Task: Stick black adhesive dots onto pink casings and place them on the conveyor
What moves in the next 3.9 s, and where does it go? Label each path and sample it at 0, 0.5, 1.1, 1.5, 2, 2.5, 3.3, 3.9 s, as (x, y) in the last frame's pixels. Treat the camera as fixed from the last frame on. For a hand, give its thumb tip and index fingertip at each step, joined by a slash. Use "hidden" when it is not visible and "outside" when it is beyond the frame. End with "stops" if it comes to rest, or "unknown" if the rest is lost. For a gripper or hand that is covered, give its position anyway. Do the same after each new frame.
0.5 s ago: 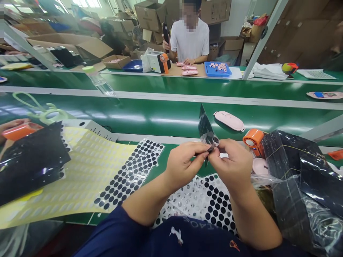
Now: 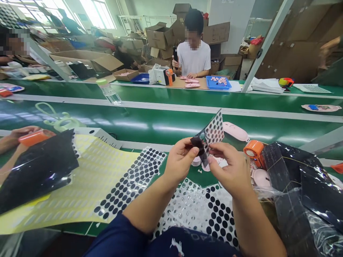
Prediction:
small glossy sheet of black adhesive dots: (208, 136) (209, 144) (207, 138) (193, 162) (192, 152) (204, 170) (203, 165) (209, 177)
left hand: (199, 149)/(198, 142) (204, 154)/(202, 149) (201, 161)/(208, 151) (198, 164)/(195, 141) (186, 153)/(185, 142) (199, 158)/(201, 160) (200, 164)/(204, 164) (202, 178)/(211, 177)
right hand: (210, 157)/(208, 148) (210, 157)/(209, 152) (202, 163)/(200, 145) (204, 162)/(197, 157) (210, 156)/(214, 138) (209, 155)/(207, 163) (206, 161)/(202, 168) (211, 166)/(203, 169)

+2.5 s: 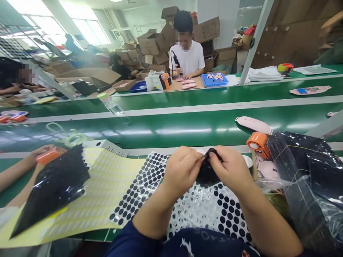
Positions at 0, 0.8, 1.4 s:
small glossy sheet of black adhesive dots: (208, 170) (206, 164) (212, 176)
left hand: (201, 158)/(203, 160) (202, 164)/(206, 164) (205, 178)/(214, 176)
right hand: (211, 154)/(210, 162) (208, 161)/(205, 167) (213, 165)/(207, 169)

